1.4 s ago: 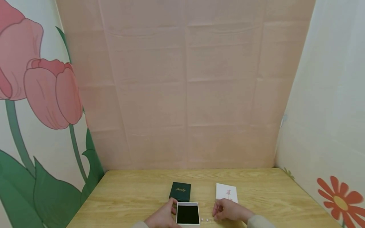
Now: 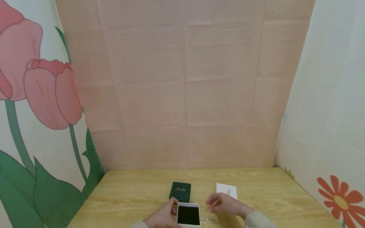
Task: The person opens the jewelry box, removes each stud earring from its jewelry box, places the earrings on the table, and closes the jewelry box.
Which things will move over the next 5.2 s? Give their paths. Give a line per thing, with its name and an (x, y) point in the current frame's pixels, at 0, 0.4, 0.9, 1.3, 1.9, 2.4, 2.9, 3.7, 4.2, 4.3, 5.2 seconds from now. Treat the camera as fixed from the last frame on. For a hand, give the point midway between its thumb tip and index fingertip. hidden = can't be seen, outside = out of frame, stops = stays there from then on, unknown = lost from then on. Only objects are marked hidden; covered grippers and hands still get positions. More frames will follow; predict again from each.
white jewelry box base with black lining: (188, 215) (188, 206) (190, 187) (191, 190) (190, 189) (191, 190) (191, 191) (193, 193) (193, 198) (193, 199) (194, 201)
white box lid with pink print: (226, 191) (226, 191) (226, 191) (226, 191) (226, 191) (225, 193) (223, 192) (196, 174) (192, 183) stops
left hand: (187, 216) (186, 206) (187, 188) (189, 191) (188, 190) (189, 191) (189, 192) stops
right hand: (216, 208) (216, 208) (216, 208) (216, 207) (227, 189) (234, 194) (231, 190) (204, 175) (200, 183) (200, 184) (200, 186)

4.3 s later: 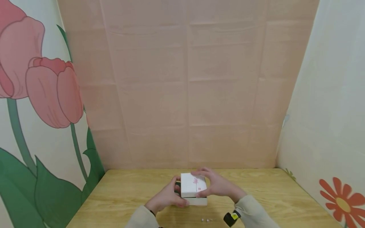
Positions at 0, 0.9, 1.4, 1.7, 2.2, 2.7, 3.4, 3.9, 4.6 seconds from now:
white box lid with pink print: (193, 184) (194, 186) (195, 187) (195, 187) (196, 188) (195, 191) (203, 188) (207, 191) (208, 196)
left hand: (192, 192) (193, 192) (193, 191) (193, 191) (193, 188) (194, 191) (201, 187) (206, 192) (206, 201)
right hand: (201, 185) (202, 187) (202, 187) (202, 188) (202, 189) (203, 190) (210, 189) (214, 191) (216, 196)

